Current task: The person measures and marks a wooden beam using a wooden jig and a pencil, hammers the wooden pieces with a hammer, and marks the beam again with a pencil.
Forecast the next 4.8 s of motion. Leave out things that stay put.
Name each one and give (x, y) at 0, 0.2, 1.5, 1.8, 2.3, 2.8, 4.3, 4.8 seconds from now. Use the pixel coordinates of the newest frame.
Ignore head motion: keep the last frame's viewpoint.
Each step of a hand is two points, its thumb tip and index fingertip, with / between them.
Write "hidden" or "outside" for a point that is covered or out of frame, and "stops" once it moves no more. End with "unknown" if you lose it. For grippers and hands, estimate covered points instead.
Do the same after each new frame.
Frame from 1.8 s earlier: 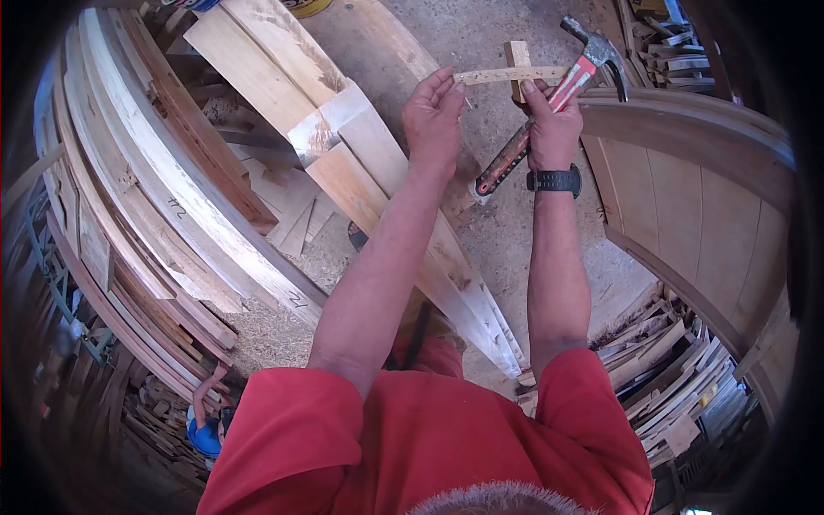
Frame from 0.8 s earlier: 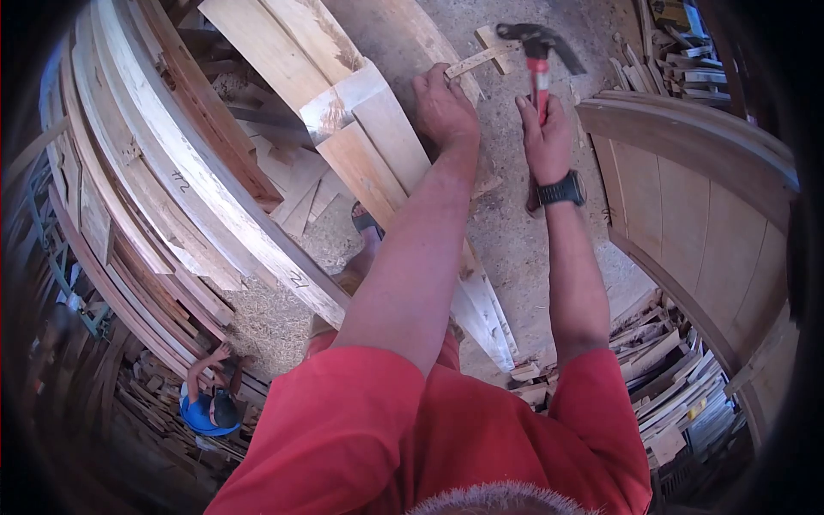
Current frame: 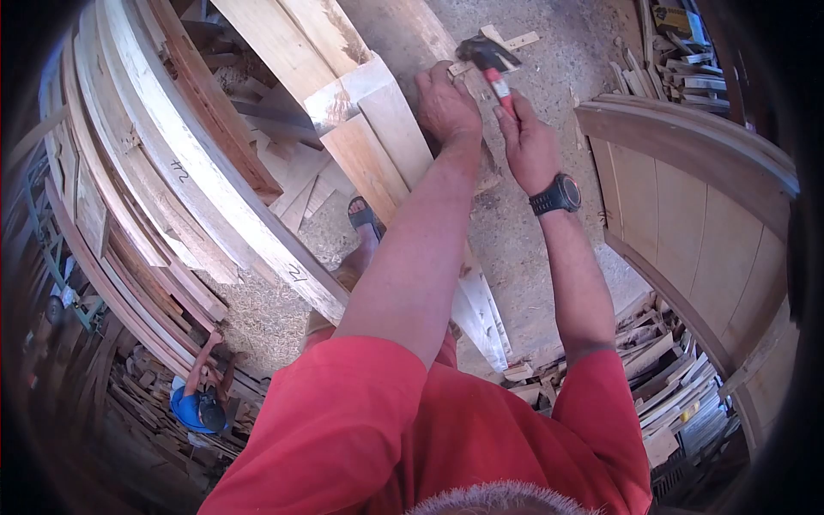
cross-shaped wooden marking jig: (500, 48) (491, 53) (514, 62) (504, 62) (494, 57) (498, 50) (474, 46) (477, 44)
red-handled claw hammer: (507, 106) (529, 97) (546, 88) (534, 86) (530, 90) (513, 110) (522, 111) (533, 111)
left hand: (459, 83)/(448, 67) (459, 84)/(448, 66) (477, 70)/(465, 56) (465, 76)/(452, 64) (458, 75)/(446, 62) (459, 78)/(450, 62) (453, 70)/(440, 61) (451, 70)/(439, 62)
right hand: (498, 113)/(507, 93) (512, 97)/(521, 84) (515, 79)/(530, 79) (508, 77)/(523, 75) (503, 85)/(521, 87) (495, 110)/(509, 81) (521, 105)/(536, 83) (520, 106)/(535, 79)

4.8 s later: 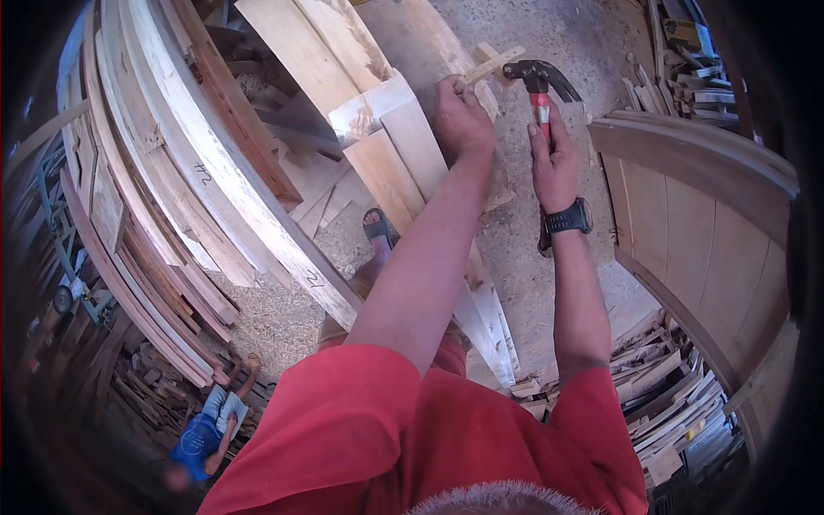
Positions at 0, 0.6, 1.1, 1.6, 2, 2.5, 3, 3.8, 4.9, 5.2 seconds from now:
cross-shaped wooden marking jig: (493, 63) (494, 65) (515, 58) (547, 101) (524, 121) (474, 105) (426, 84) (411, 122) (411, 117) (392, 73)
red-handled claw hammer: (545, 131) (548, 127) (499, 159) (460, 195) stops
left hand: (468, 88)/(456, 80) (478, 84)/(463, 77) (489, 76)/(474, 61) (507, 119)/(497, 101) (472, 155)/(468, 131) (392, 142)/(400, 119) (388, 164)/(318, 147) (402, 175)/(335, 143) (403, 177)/(349, 151) (404, 179)/(357, 153)
right hand: (533, 125)/(548, 97) (535, 123)/(549, 97) (505, 178)/(507, 147) (591, 152)/(604, 135) (534, 123)/(539, 94) (472, 108)/(491, 65) (419, 82)/(442, 52) (379, 123)/(431, 93) (379, 122)/(438, 91) (363, 72)/(421, 49)

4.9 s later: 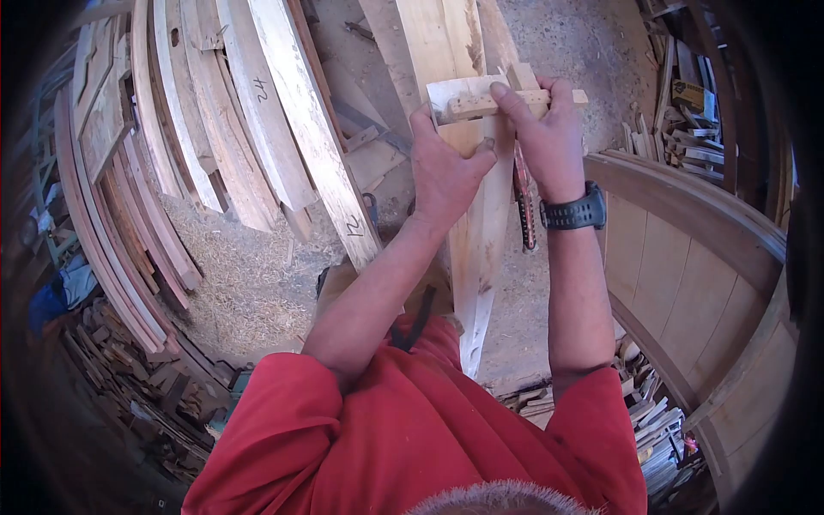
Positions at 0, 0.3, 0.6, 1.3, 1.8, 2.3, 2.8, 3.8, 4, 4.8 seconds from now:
cross-shaped wooden marking jig: (521, 97) (502, 60) (517, 97) (516, 85) (523, 36) (492, 46) (503, 66) stops
right hand: (495, 91)/(530, 87) (479, 49)/(515, 51) (492, 91)/(528, 86) (488, 85)/(531, 75) (497, 35)/(538, 35) (475, 44)/(507, 31) (627, 45)/(623, 26) (508, 262)/(499, 270) (442, 348)/(446, 353) (429, 356)/(425, 354)

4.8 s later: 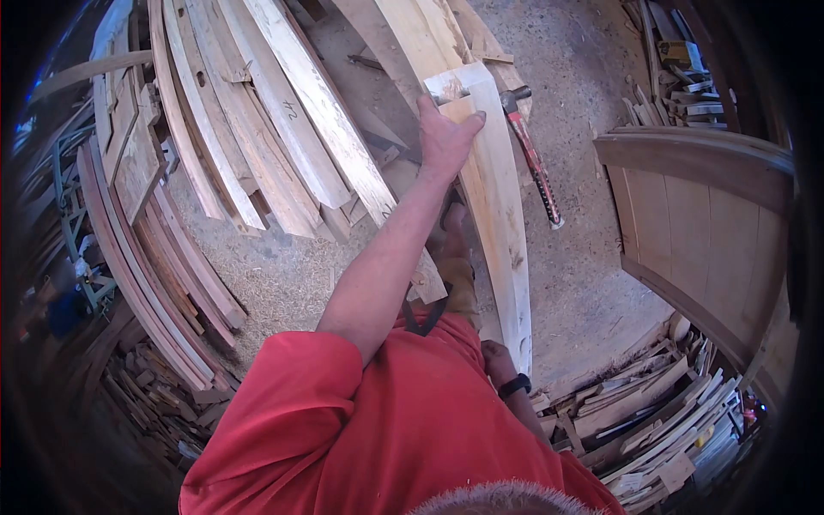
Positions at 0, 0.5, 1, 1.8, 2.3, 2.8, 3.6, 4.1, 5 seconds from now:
left hand: (482, 114)/(443, 99) (482, 114)/(446, 97) (479, 114)/(445, 96) (483, 114)/(443, 101) (482, 114)/(443, 100) (478, 114)/(445, 89) (481, 112)/(455, 91) (483, 119)/(429, 101) (377, 302)/(373, 310)
right hand: (478, 349)/(474, 348) (460, 323)/(467, 308) (477, 310)/(478, 314) (482, 378)/(487, 368) (483, 372)/(488, 359) (472, 371)/(477, 356) (434, 298)/(462, 273) (459, 295)/(473, 288) (478, 307)/(479, 304)

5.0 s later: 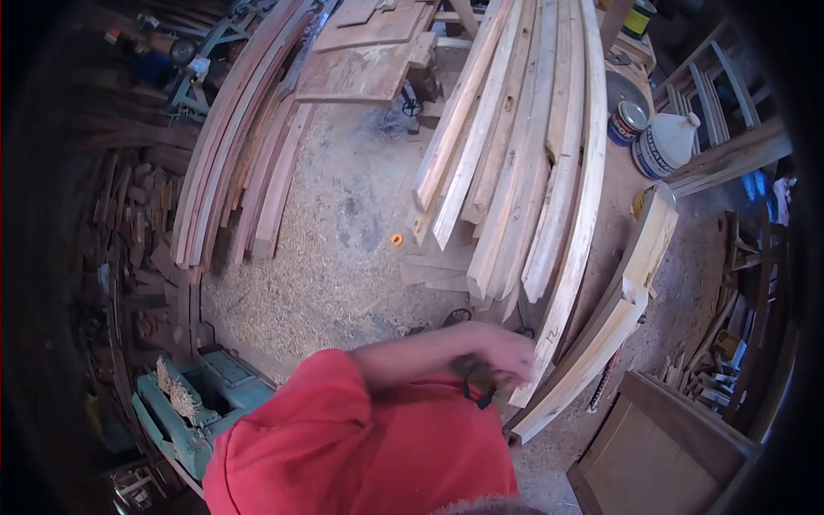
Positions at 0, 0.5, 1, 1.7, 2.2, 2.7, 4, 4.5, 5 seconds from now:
left hand: (526, 384)/(506, 385) (412, 362)/(410, 355) (399, 379)/(405, 379) (330, 383)/(327, 368) unknown
right hand: (505, 427)/(505, 425) (479, 412)/(480, 402) (481, 428)/(481, 421) (444, 407)/(444, 403) (409, 400)/(410, 396) (415, 407)/(414, 409) (370, 334)/(376, 337) (386, 243)/(393, 237) (378, 242)/(388, 243)

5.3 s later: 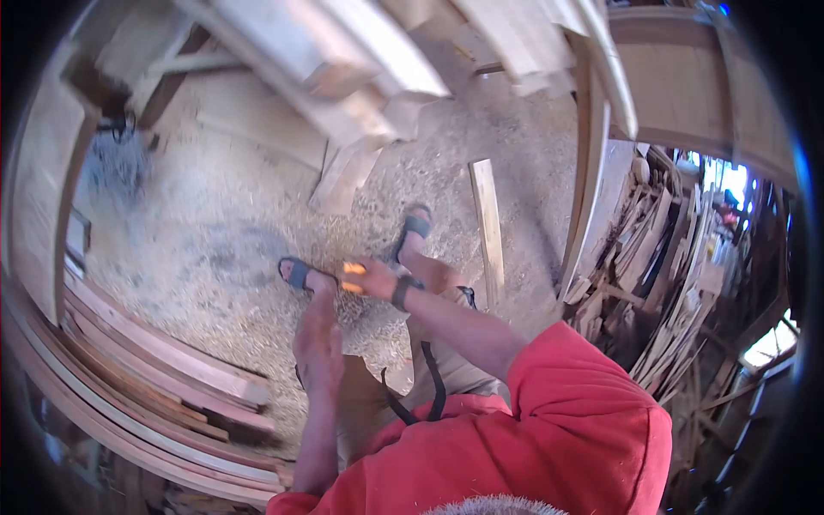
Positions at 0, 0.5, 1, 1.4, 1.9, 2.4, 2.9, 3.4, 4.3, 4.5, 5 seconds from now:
orange tape measure: (352, 277) (539, 245) (672, 107) (642, 25) (625, 22) (623, 22) (613, 23) (614, 20) (624, 42) (613, 29) hidden
left hand: (343, 327)/(323, 303) (553, 247)/(540, 233) (679, 101)/(667, 94) (644, 30)/(641, 11) (624, 25)/(622, 12) (621, 23)/(619, 13) (606, 25)/(600, 10) (612, 29)/(600, 8) (606, 52)/(617, 30) (597, 38)/(603, 19) (593, 31)/(599, 12)
right hand: (339, 276)/(348, 272) (546, 247)/(527, 250) (624, 84)/(631, 63) (592, 73)/(599, 44) (593, 70)/(601, 40) (594, 71)/(604, 40) (591, 47)/(586, 45) (496, 55)/(492, 56) (477, 56)/(472, 56) (476, 55)/(471, 53) (482, 50)/(477, 48)

